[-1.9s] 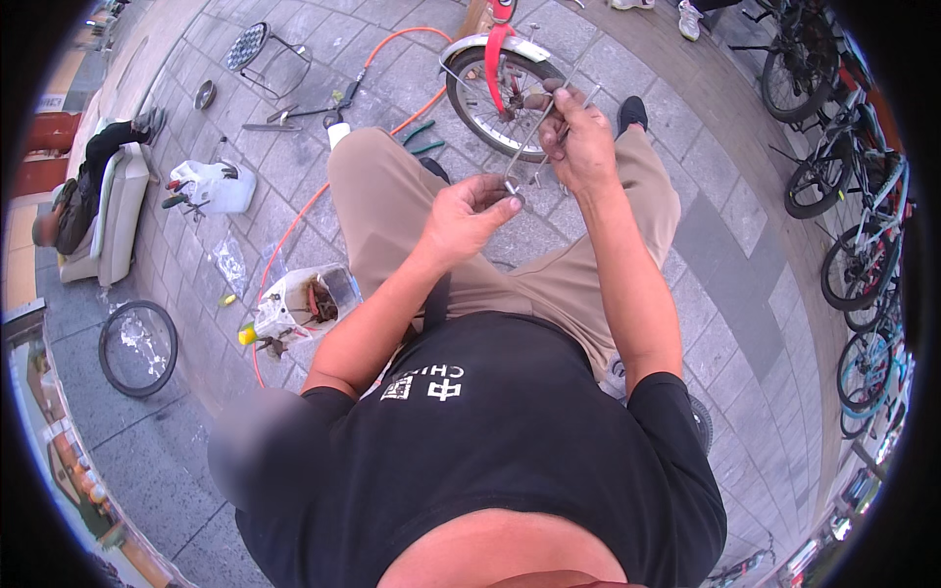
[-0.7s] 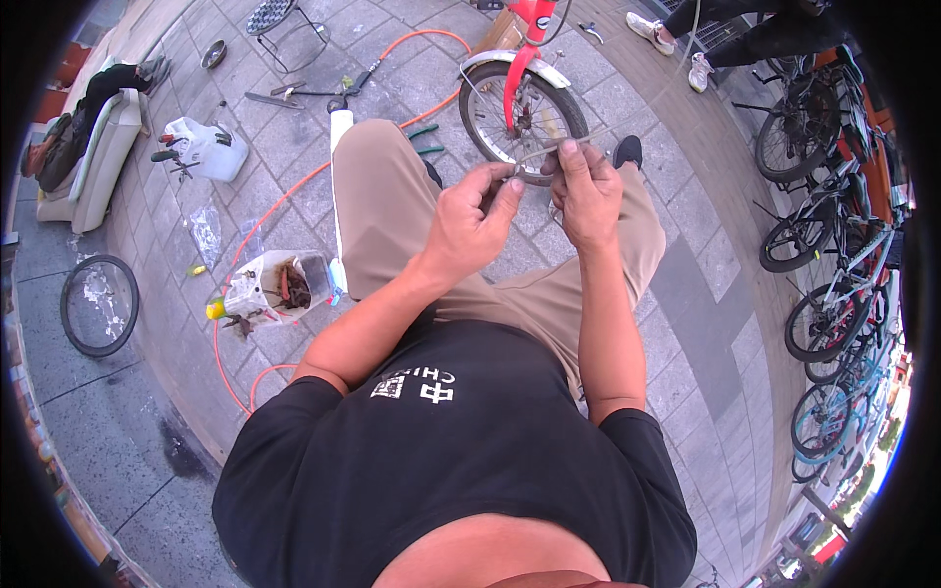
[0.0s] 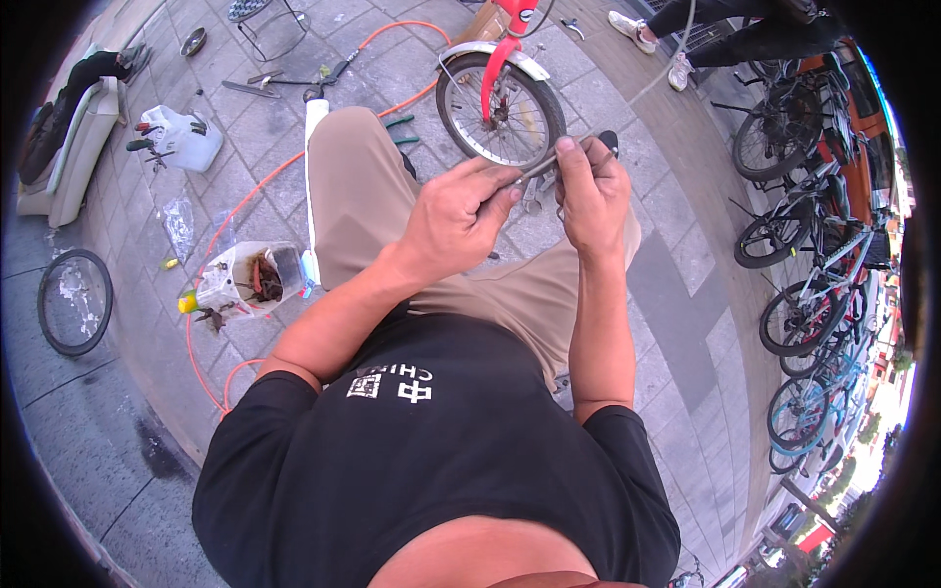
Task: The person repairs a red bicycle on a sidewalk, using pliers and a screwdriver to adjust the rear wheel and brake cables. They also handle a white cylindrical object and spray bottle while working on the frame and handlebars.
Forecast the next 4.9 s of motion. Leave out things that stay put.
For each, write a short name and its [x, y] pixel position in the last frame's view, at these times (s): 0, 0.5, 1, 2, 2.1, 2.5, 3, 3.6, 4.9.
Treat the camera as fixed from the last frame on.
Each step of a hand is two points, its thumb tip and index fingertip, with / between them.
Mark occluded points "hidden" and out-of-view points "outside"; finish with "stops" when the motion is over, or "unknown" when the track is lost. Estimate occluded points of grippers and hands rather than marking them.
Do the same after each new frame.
grey brake cable: [573, 147] [557, 136] [532, 144] [562, 135] [570, 113] [627, 69] outside outside outside
red folding bicycle: [510, 37] [510, 37] [510, 37] [510, 37] [510, 37] [510, 37] outside outside outside
left hand: [513, 191]/[517, 175] [517, 212]/[528, 195] [521, 221]/[530, 200] [519, 196]/[518, 188] [513, 194]/[515, 191] [499, 211]/[490, 206] unknown
right hand: [565, 141]/[559, 165] [549, 145]/[554, 169] [539, 148]/[539, 169] [545, 148]/[538, 158] [535, 147]/[528, 155] [597, 96]/[586, 96] outside outside unknown

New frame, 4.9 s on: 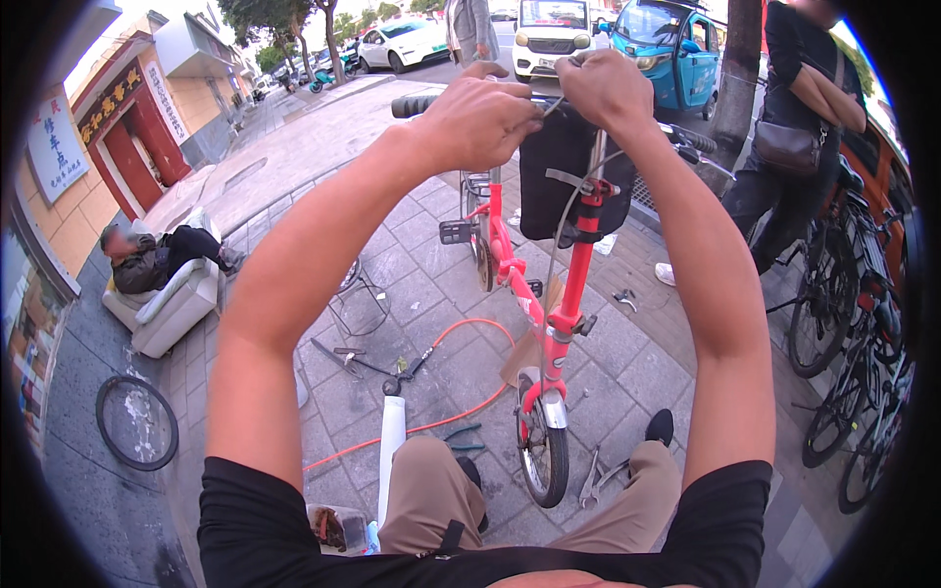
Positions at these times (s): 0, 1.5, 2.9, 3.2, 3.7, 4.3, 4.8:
grey brake cable: [565, 213] [636, 201] [663, 277] [674, 374] [621, 457] [589, 485] [644, 510]
left hand: [529, 125]/[527, 121] [522, 127]/[522, 116] [485, 118]/[485, 96] [630, 394]/[619, 360] [621, 497]/[626, 493] [589, 458]/[599, 457] [635, 511]/[647, 490]
right hand: [565, 63]/[572, 72] [604, 163]/[592, 176] [682, 297]/[672, 314] [687, 374]/[670, 393] [735, 405]/[718, 404] [593, 552]/[604, 535] [635, 561]/[645, 555]

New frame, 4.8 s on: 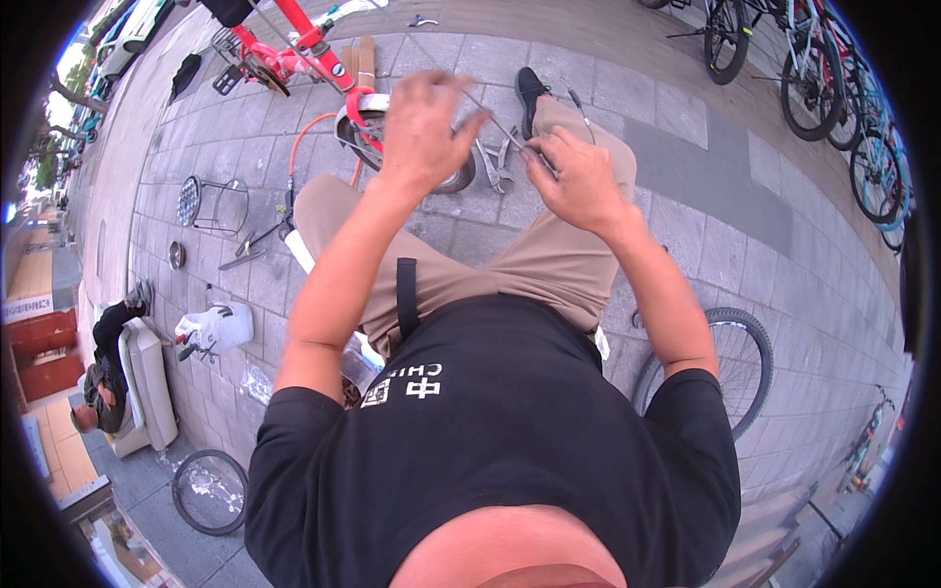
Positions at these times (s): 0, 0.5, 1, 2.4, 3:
grey brake cable: [478, 103] [465, 109] [438, 105] [417, 87] outside
left hand: [475, 113]/[463, 84] [532, 142]/[541, 127] [545, 119]/[546, 105] [530, 115]/[535, 100] unknown
right hand: [528, 162]/[534, 152] [570, 147]/[572, 131] [566, 125]/[573, 111] [554, 112]/[559, 104] [650, 55]/[650, 53]

